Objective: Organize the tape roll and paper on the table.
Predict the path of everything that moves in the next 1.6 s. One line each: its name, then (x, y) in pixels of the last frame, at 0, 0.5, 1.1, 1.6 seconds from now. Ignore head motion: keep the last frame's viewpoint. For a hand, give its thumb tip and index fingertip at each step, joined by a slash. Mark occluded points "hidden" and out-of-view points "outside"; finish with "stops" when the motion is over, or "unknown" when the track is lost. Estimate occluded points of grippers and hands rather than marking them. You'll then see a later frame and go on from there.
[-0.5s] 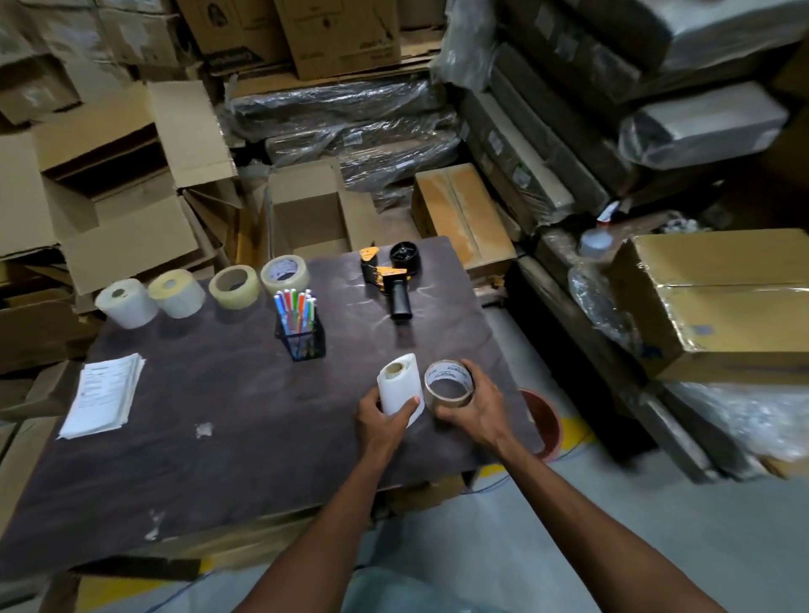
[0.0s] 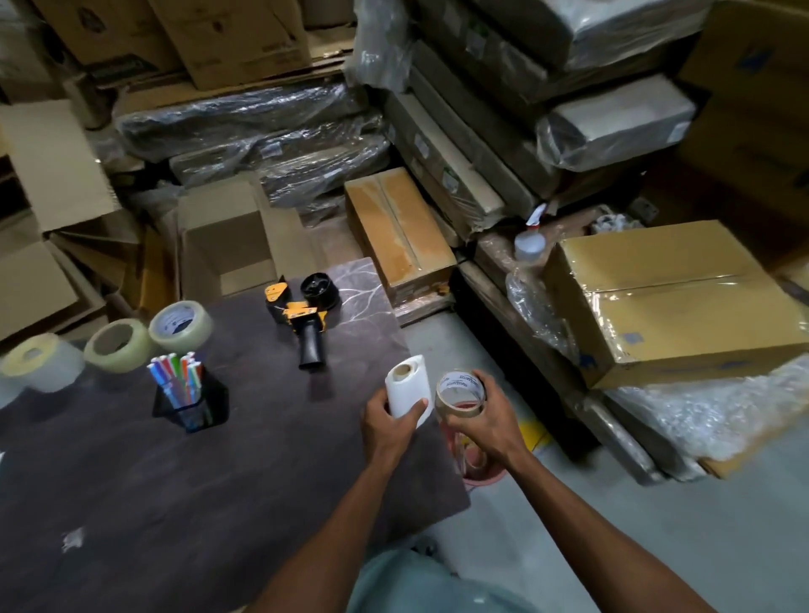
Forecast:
small white paper roll: (408, 387) (469, 348) (482, 392) (469, 430)
nearly empty brown tape roll: (460, 394) (514, 365) (529, 382) (500, 423)
left hand: (430, 402)/(406, 395) (490, 358)/(465, 353) (501, 397)/(478, 395) (484, 435)/(465, 437)
right hand: (444, 417)/(469, 378) (500, 385)/(520, 354) (521, 399)/(527, 377) (493, 436)/(497, 416)

